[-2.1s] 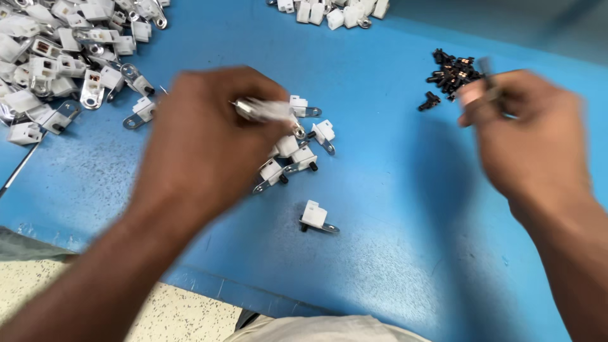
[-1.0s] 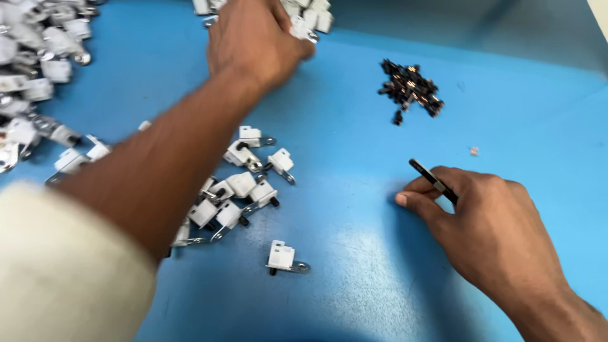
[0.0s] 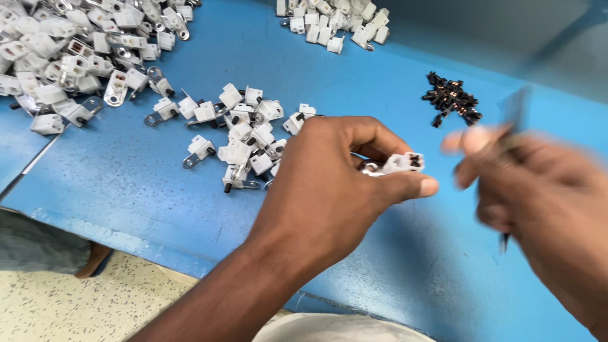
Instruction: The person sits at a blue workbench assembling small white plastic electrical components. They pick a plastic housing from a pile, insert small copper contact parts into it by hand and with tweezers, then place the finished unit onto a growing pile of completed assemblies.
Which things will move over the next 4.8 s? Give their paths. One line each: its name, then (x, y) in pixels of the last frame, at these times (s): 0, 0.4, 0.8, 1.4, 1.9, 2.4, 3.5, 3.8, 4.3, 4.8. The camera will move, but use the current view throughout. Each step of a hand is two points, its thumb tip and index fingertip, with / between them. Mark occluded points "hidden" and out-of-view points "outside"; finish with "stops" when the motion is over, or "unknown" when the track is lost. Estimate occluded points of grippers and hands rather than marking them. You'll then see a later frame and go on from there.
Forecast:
black tweezers: (509, 161) (549, 120) (525, 129) (477, 113) (456, 154) (451, 171) (452, 164) (450, 164) (549, 134) (495, 202)
white housing with metal tab: (398, 164) (416, 172) (417, 173) (279, 129) hidden hidden hidden hidden hidden hidden
white housing with metal tab: hidden hidden hidden hidden hidden (354, 44) (406, 115) (406, 163) (430, 166) (434, 165)
black plunger with copper contact: (415, 161) (438, 169) hidden hidden hidden hidden hidden hidden hidden hidden
black plunger with copper contact: hidden hidden hidden (440, 122) (424, 163) (419, 173) (420, 168) (431, 159) (461, 137) (437, 159)
left hand: (434, 186)/(410, 174) (446, 200)/(424, 186) (456, 200)/(429, 181) (312, 140)/(282, 134) (350, 35)/(329, 50) (347, 53)/(354, 45) (411, 131)/(403, 120) (418, 183)/(403, 171) (439, 186)/(426, 176) (456, 182)/(430, 168)
right hand: (477, 143)/(457, 152) outside/(549, 104) outside/(434, 79) (466, 134)/(462, 122) (422, 178)/(430, 163) (415, 188)/(424, 176) (421, 180)/(426, 164) (424, 176)/(429, 160) (496, 128)/(472, 138) (502, 158)/(465, 164)

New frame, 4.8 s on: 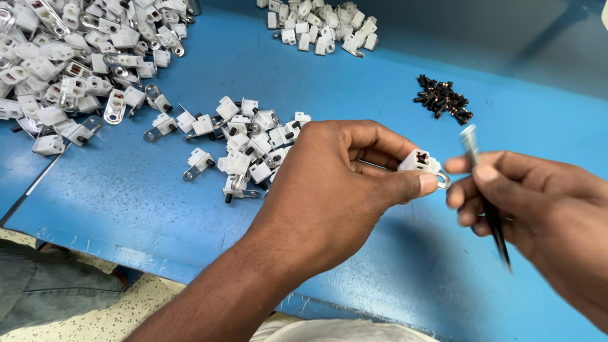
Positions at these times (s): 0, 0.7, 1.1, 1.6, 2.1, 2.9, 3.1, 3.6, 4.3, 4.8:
black tweezers: (487, 199) (529, 118) (555, 114) (519, 146) (465, 108) (462, 116) (464, 112) (437, 178) (476, 183) (472, 195)
white housing with metal tab: (421, 164) (444, 167) (445, 167) (440, 183) (286, 133) hidden hidden hidden hidden hidden
white housing with metal tab: hidden hidden hidden hidden hidden hidden hidden (360, 40) (362, 76) (392, 157)
black plunger with copper contact: (423, 158) (448, 162) (443, 164) hidden hidden hidden hidden hidden hidden hidden
black plunger with copper contact: hidden hidden hidden hidden hidden hidden hidden (408, 180) (425, 170) (423, 185)
left hand: (441, 180)/(418, 167) (464, 185)/(443, 185) (460, 185)/(442, 187) (448, 206)/(430, 208) (282, 145)/(268, 139) (368, 150)/(364, 146) (354, 119)/(356, 114) (368, 48)/(349, 40) (371, 94)/(354, 95) (411, 175)/(393, 173)
right hand: (491, 155)/(457, 164) outside/(525, 98) outside/(519, 64) (595, 104)/(486, 141) (438, 120)/(459, 117) (446, 127)/(446, 119) (443, 124)/(447, 117) (405, 193)/(411, 184) (426, 182)/(431, 176) (435, 190)/(436, 176)

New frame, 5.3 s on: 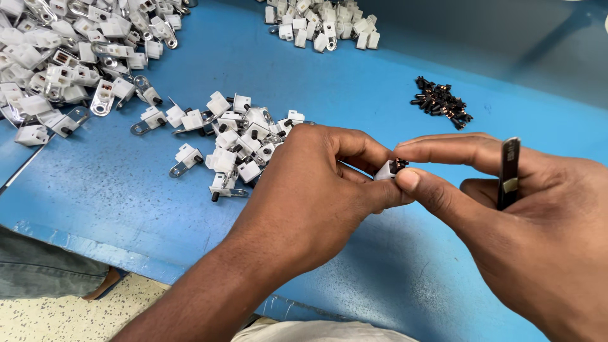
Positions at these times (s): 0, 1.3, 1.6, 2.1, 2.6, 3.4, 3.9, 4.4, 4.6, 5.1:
black tweezers: (508, 182) (489, 126) (496, 139) (488, 115) (467, 187) (533, 121) (529, 144) (525, 176) (532, 144) (519, 105)
white housing with metal tab: (388, 172) (389, 196) (386, 191) (290, 150) (288, 202) stops
white housing with metal tab: hidden hidden hidden hidden hidden (375, 106) (401, 162) (414, 153) (422, 161) (434, 166)
black plunger with copper contact: (398, 165) (391, 192) hidden hidden hidden hidden hidden hidden hidden hidden
black plunger with copper contact: hidden hidden hidden hidden hidden (445, 140) (432, 143) (417, 146) (422, 154) (440, 159)
left hand: (413, 191)/(393, 189) (406, 212)/(390, 203) (405, 205)/(393, 200) (303, 162)/(301, 144) (341, 29)/(320, 29) (372, 127)/(374, 109) (420, 181)/(425, 171) (429, 175)/(422, 163) (440, 181)/(423, 171) (459, 186)/(441, 192)
right hand: (423, 181)/(424, 159) (448, 113)/(466, 106) (527, 109)/(509, 116) (455, 130)/(472, 138) (423, 200)/(436, 216) (464, 119)/(456, 132) (412, 140)/(424, 130) (505, 98)/(482, 112) (527, 90)/(496, 103) (596, 45)/(506, 67)

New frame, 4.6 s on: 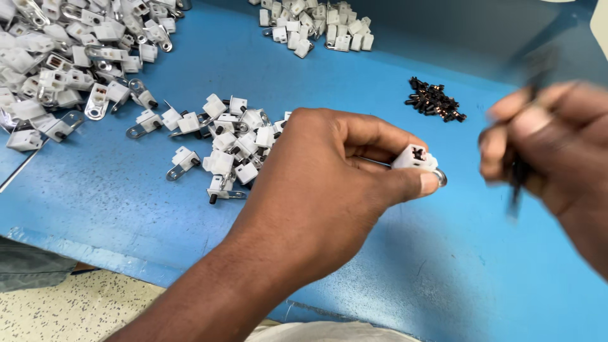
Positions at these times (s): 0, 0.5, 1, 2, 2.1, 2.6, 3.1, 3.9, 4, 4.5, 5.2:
black tweezers: (524, 143) (511, 104) (513, 101) (440, 185) (443, 179) (517, 153) (528, 160) (532, 120) (523, 120) (512, 143) (488, 113)
white housing with metal tab: (418, 161) (430, 165) (339, 156) hidden hidden hidden hidden hidden hidden hidden hidden
white housing with metal tab: hidden hidden hidden hidden hidden (396, 160) (401, 171) (414, 172) (414, 171) (389, 184) (280, 134)
black plunger with copper contact: (418, 153) (435, 158) hidden hidden hidden hidden hidden hidden hidden hidden hidden
black plunger with copper contact: hidden hidden hidden hidden hidden (437, 163) (423, 168) (431, 168) (433, 166) hidden hidden
left hand: (435, 179)/(419, 170) (454, 184)/(437, 190) (354, 167)/(347, 167) (350, 51)/(337, 45) (351, 55)/(339, 45) (408, 174)/(401, 159) (420, 189)/(409, 179) (431, 193)/(420, 183) (431, 191)/(414, 184) (402, 199)/(393, 183) (288, 150)/(274, 145)
right hand: (518, 90)/(489, 103) (582, 45)/(497, 68) (490, 110)/(480, 103) (398, 198)/(407, 210) (403, 196)/(416, 213) (452, 161)/(453, 167) (443, 173)/(446, 153) (604, 81)/(539, 81) (574, 86)/(529, 84) (564, 131)/(539, 126) (480, 127)/(474, 117)

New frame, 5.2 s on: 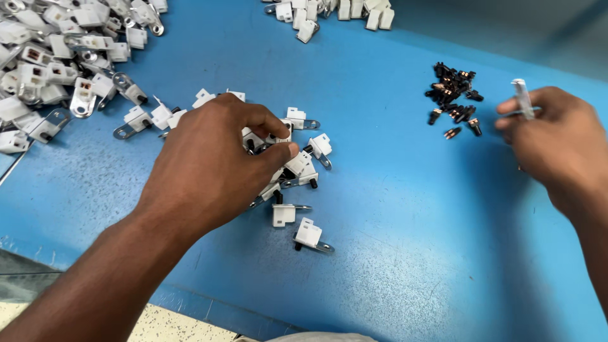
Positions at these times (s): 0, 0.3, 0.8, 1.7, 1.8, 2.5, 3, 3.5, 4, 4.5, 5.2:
black tweezers: (525, 106) (521, 158) (487, 141) (470, 182) (480, 185) (578, 201) (560, 226) (592, 167) (584, 160) (565, 168) (512, 203)
white housing with metal tab: hidden hidden hidden hidden (387, 28) (402, 207) (417, 210) (416, 201) (429, 203) (338, 179) (282, 199)
black plunger with copper contact: hidden hidden hidden hidden hidden (453, 189) (445, 203) (435, 205) (449, 206) hidden hidden
left hand: (288, 154)/(273, 146) (288, 154)/(274, 148) (302, 108)/(297, 99) (390, 23)/(355, 18) (403, 51)/(380, 30) (468, 253)/(406, 214) (484, 260)/(419, 227) (456, 242)/(411, 218) (470, 248)/(423, 223) (366, 200)/(340, 183) (339, 58)/(330, 61)
right hand: (514, 122)/(507, 110) (488, 174)/(489, 170) (448, 152)/(459, 146) (422, 200)/(428, 209) (432, 200)/(433, 203) (495, 191)/(483, 188) (469, 211)/(457, 185) outside outside/(578, 131) (565, 125)/(545, 139) (466, 177)/(453, 176)

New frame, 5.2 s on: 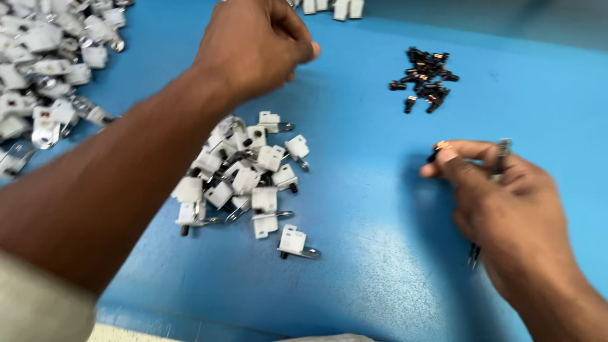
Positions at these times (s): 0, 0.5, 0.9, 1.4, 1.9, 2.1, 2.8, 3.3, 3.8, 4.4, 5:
black tweezers: (496, 181) (471, 181) (526, 162) (505, 192) (526, 191) (535, 193) (484, 206) (498, 187) (584, 210) (584, 206) (578, 110)
white housing with metal tab: (273, 29) (273, 29) (273, 29) (273, 29) (273, 29) (273, 29) (274, 24) (386, 149) (403, 176) (410, 177) (428, 196)
black plunger with copper contact: (438, 151) (415, 170) (417, 169) (420, 169) (423, 168) (426, 169) (429, 185) (432, 175) (428, 151) (420, 163) (434, 180)
left hand: (308, 53)/(300, 57) (283, 37)/(256, 32) (451, 131)/(434, 152) (404, 176)/(399, 197) (409, 175)/(400, 142) (413, 174)/(405, 131) (284, 34)/(255, 12) (400, 155)/(389, 134) (425, 177)/(407, 165) (422, 187)/(408, 177) (443, 209)/(422, 203)
right hand: (449, 159)/(437, 160) (423, 182)/(426, 184) (450, 143)/(449, 136) (421, 188)/(422, 166) (440, 184)/(441, 168) (451, 179)/(448, 164) (436, 197)/(444, 189) (437, 174)/(449, 173) (434, 162)/(453, 152) (483, 163)/(488, 152) outside/(592, 32)

